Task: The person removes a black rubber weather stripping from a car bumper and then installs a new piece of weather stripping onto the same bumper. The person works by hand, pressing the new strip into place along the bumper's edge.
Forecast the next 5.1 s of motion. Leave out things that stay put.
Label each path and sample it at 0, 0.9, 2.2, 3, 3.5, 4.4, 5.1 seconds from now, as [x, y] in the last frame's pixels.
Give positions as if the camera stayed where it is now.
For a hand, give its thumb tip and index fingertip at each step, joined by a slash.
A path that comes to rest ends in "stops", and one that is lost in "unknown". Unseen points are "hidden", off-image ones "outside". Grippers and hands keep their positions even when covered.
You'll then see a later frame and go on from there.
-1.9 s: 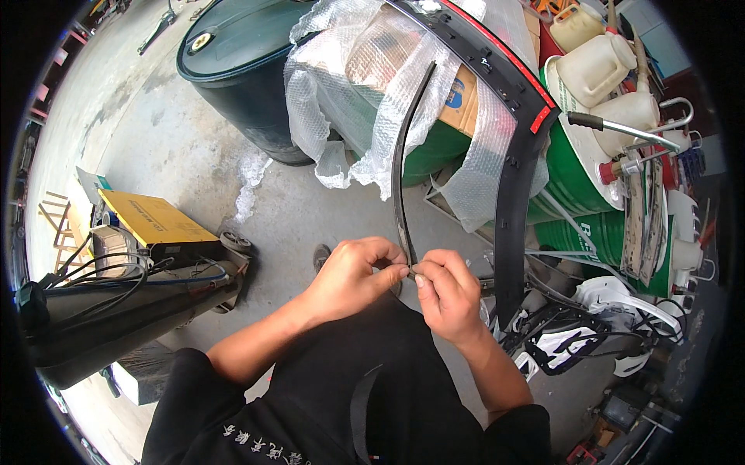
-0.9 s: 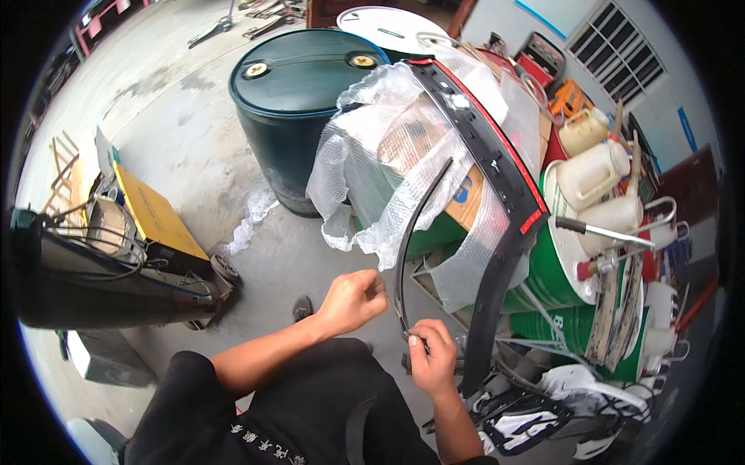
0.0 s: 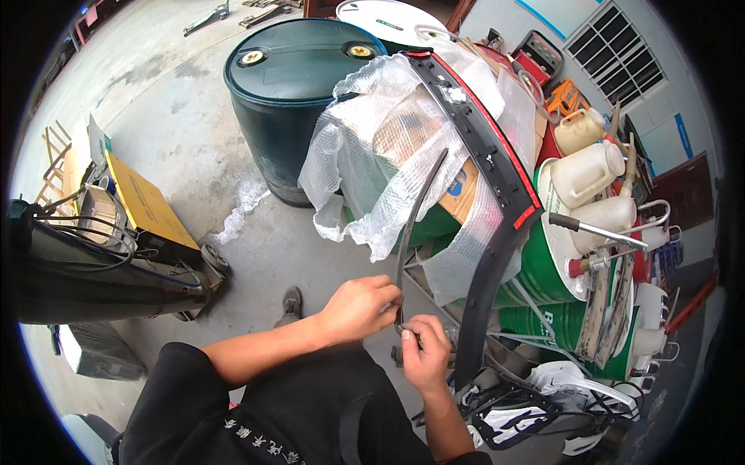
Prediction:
black rubber weather strip: [400, 262] [398, 255] [404, 253] [406, 249] [406, 245] [408, 243] [409, 230]
left hand: [394, 312]/[393, 304] [379, 269]/[386, 273] [360, 280]/[356, 281] [405, 318]/[399, 327] [403, 319]/[399, 330] [400, 315]/[402, 325] [405, 311]/[408, 320]

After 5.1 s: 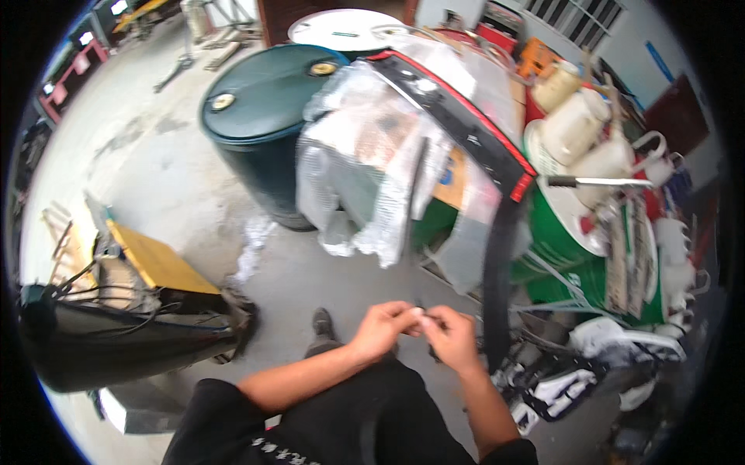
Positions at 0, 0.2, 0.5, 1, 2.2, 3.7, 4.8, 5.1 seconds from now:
black rubber weather strip: [409, 232] [417, 247] [413, 239] [419, 244] [464, 235] [456, 181] [437, 158] [436, 161]
left hand: [422, 311]/[428, 319] [430, 313]/[434, 322] [428, 309]/[434, 315] [409, 324]/[405, 318] [460, 311]/[456, 304] [472, 260]/[482, 245] [458, 233]/[460, 229] [450, 236]/[453, 233]
right hand: [431, 324]/[431, 319] [437, 323]/[438, 322] [435, 317]/[438, 322] [413, 310]/[413, 313] [472, 309]/[472, 308] [483, 285]/[493, 277] [469, 236]/[481, 230] [465, 238]/[476, 231]

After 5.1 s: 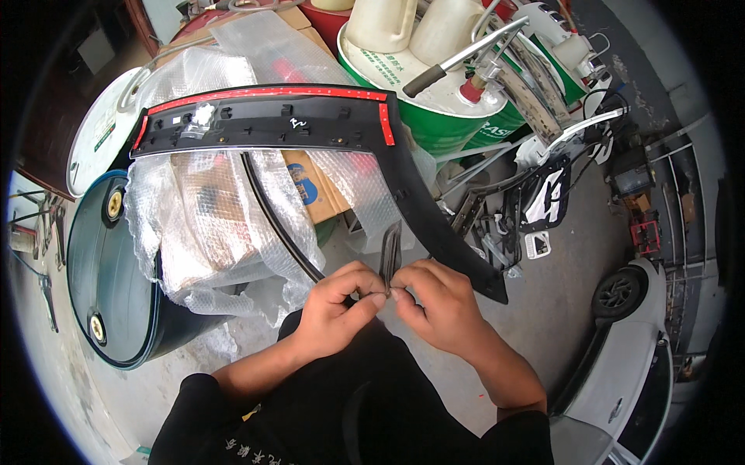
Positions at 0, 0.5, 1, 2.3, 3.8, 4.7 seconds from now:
black rubber weather strip: [287, 242] [285, 245] [285, 246] [286, 245] [276, 237] [250, 285]
left hand: [380, 301]/[380, 296] [376, 306]/[375, 302] [378, 303]/[380, 295] [378, 301]/[376, 296] [350, 309]/[350, 305] [288, 374]/[277, 366]
right hand: [396, 294]/[403, 285] [394, 299]/[399, 291] [395, 305]/[398, 296] [389, 292]/[402, 275] [376, 301]/[362, 289] [311, 363]/[305, 356]

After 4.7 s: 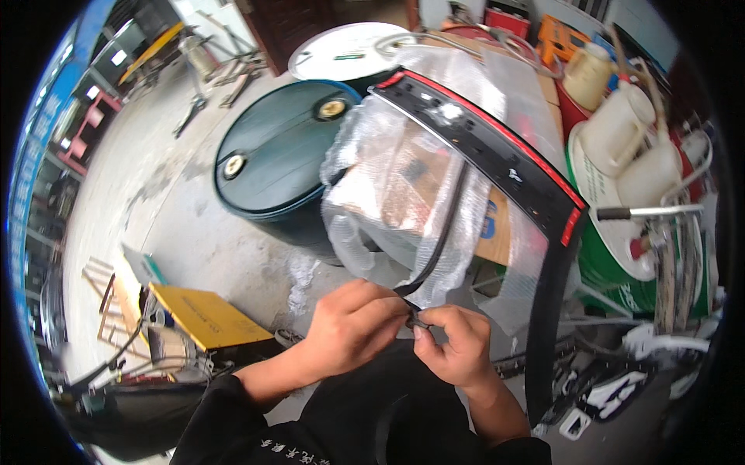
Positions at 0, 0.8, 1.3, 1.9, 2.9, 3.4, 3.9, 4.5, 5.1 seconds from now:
black rubber weather strip: [440, 246] [426, 266] [422, 263] [423, 260] [428, 257] [417, 255] [419, 251] [427, 253] [426, 259]
left hand: [397, 321]/[404, 307] [403, 339]/[402, 326] [407, 338]/[395, 330] [405, 339]/[398, 330] [411, 331]/[408, 325] [427, 333]/[416, 326] [420, 333]/[409, 326] [411, 329]/[409, 321] [410, 327]/[407, 323]
right hand: [417, 330]/[425, 320] [418, 331]/[416, 320] [417, 329]/[413, 317] [413, 340]/[415, 329] [423, 329]/[423, 326] [433, 326]/[433, 322] [434, 322]/[435, 321] [424, 323]/[424, 320] [422, 327]/[427, 324]

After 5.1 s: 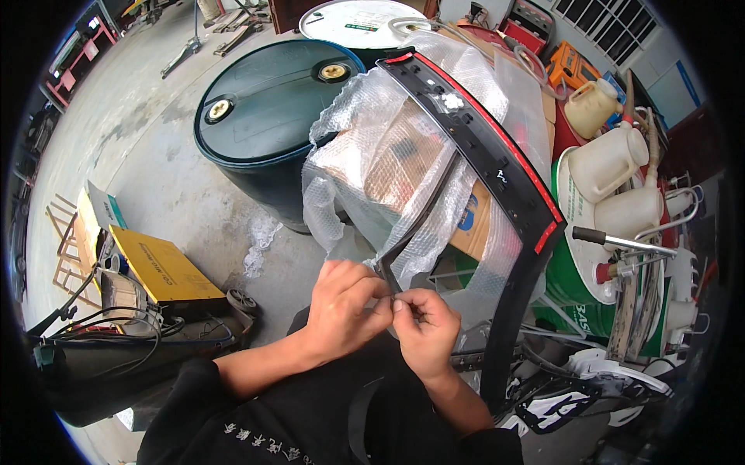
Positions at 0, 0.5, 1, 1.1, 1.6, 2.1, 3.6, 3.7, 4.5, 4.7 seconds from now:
left hand: [383, 300]/[383, 295] [364, 278]/[362, 277] [388, 302]/[392, 289] [388, 301]/[392, 286] [392, 298]/[395, 290] [388, 299]/[388, 292] [380, 297]/[382, 291] [380, 297]/[381, 291] [388, 311]/[390, 302] [388, 310]/[390, 302]
right hand: [395, 302]/[400, 299] [409, 294]/[406, 293] [404, 299]/[407, 296] [403, 301]/[407, 296] [399, 307]/[404, 294] [397, 309]/[400, 301] [393, 302]/[395, 295] [393, 302]/[394, 294] [398, 313]/[400, 304] [400, 316]/[402, 306]

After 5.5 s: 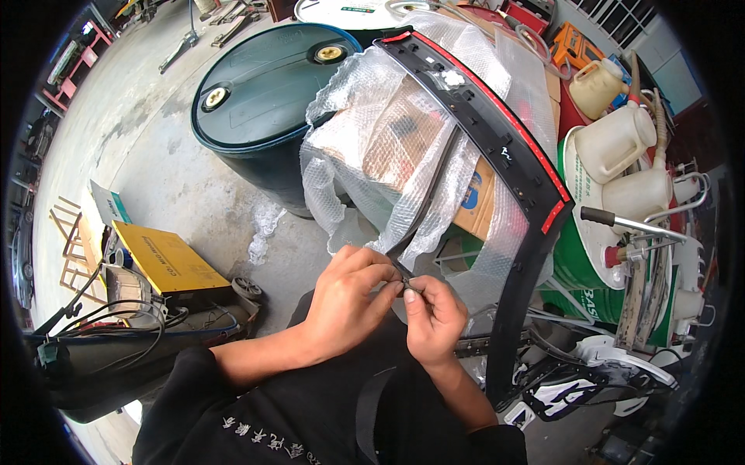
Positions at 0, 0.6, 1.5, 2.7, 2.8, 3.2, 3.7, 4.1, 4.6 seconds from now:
black rubber weather strip: [418, 220] [421, 224] [400, 218] [405, 211] [404, 212] [411, 226] [414, 230] stops
left hand: [392, 286]/[394, 278] [386, 287]/[384, 280] [360, 258]/[355, 258] [396, 292]/[402, 283] [401, 292]/[405, 283] [390, 301]/[397, 290] [388, 301]/[388, 297] [388, 301]/[388, 296] [383, 285]/[381, 281]
right hand: [409, 291]/[411, 283] [400, 296]/[402, 286] [421, 292]/[415, 281] [418, 309]/[413, 303] [420, 307]/[414, 303] [411, 299]/[415, 295] [405, 302]/[409, 299] [403, 305]/[407, 302] [406, 307]/[408, 306]

